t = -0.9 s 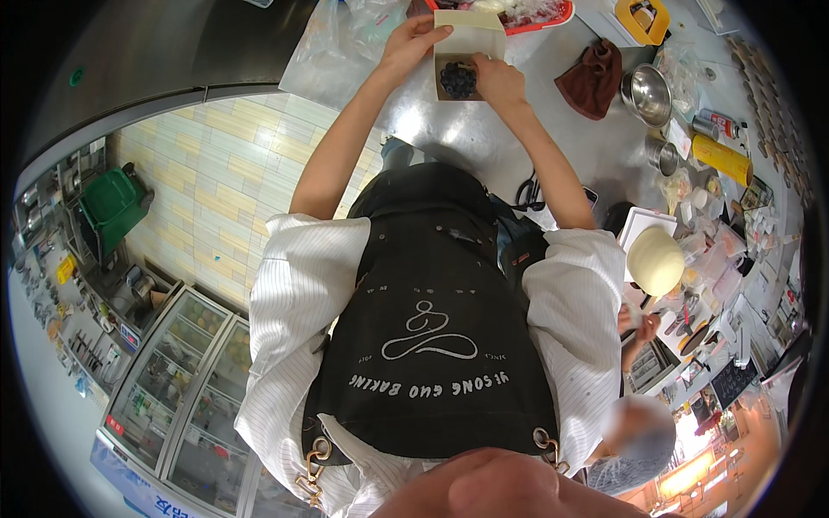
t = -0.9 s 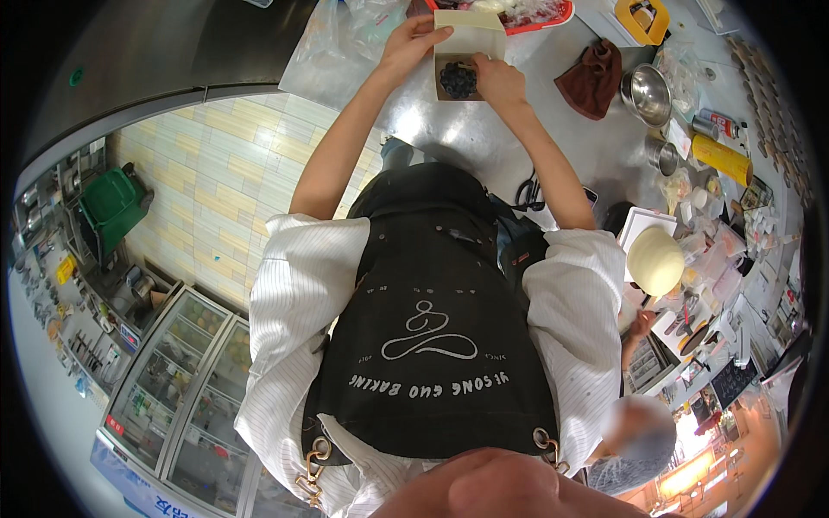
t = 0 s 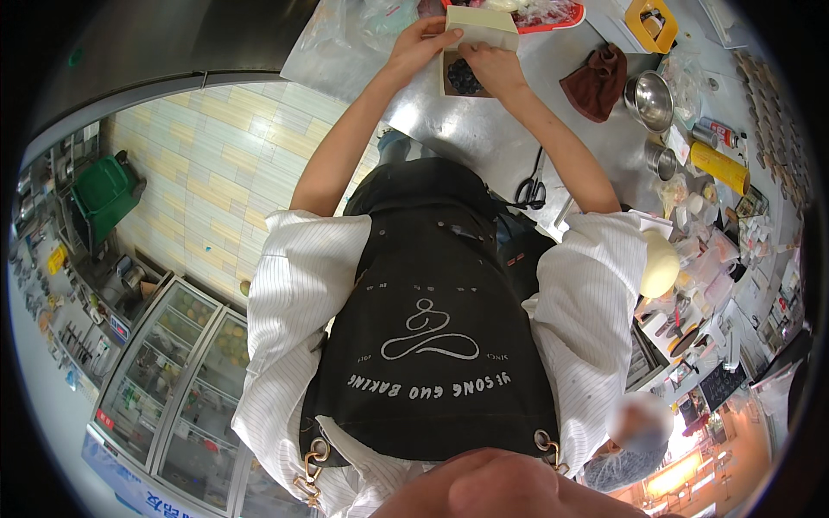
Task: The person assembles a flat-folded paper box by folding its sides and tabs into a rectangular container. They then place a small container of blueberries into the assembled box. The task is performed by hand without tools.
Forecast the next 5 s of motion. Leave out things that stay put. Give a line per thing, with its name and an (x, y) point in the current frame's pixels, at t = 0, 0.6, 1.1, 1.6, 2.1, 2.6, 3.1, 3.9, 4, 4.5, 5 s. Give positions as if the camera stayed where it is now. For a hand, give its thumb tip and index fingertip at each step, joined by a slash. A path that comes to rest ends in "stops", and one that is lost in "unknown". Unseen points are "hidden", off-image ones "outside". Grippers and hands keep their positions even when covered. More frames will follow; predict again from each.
left hand: (460, 33)/(451, 21) (457, 35)/(447, 23) (457, 33)/(449, 22) (458, 38)/(445, 21) (460, 97)/(444, 70) (461, 94)/(443, 65) (459, 93)/(443, 67) (458, 90)/(449, 59) (456, 88)/(448, 58) (450, 77)/(451, 59) (456, 82)/(453, 59)
right hand: (473, 57)/(471, 55) (489, 77)/(489, 72) (480, 68)/(483, 66) (482, 59)/(487, 60) (484, 63)/(487, 64) (484, 64)/(488, 65) (482, 67)/(486, 68) (486, 74)/(486, 66) (484, 73)/(483, 64) (488, 68)/(493, 70) (486, 71)/(493, 75)

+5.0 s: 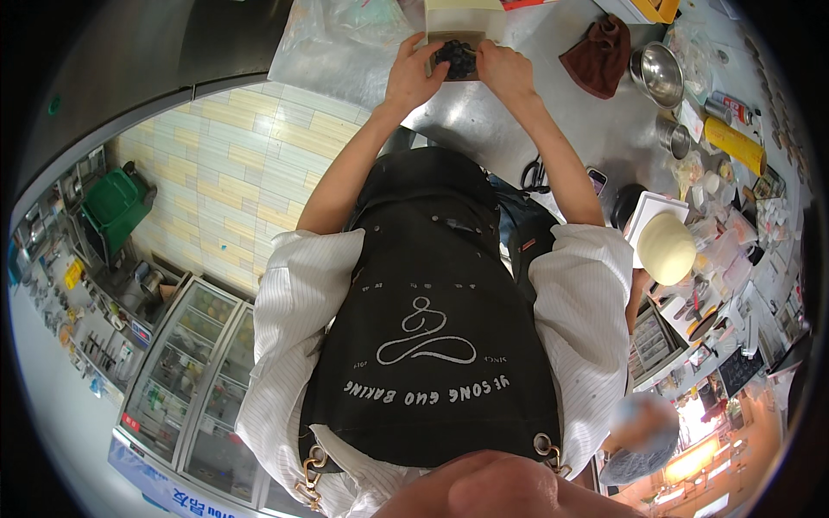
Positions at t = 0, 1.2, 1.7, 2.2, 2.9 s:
pale yellow paper box: (464, 44) (462, 44) (460, 46) (461, 60) (456, 59)
left hand: (447, 66)/(442, 43) (431, 65)/(429, 47) (417, 32)/(422, 30) (434, 59)/(423, 47) (421, 45)/(422, 49)
right hand: (479, 52)/(487, 56) (500, 52)/(498, 38) (490, 43)/(497, 21) (497, 78)/(491, 54) (486, 59)/(493, 52)

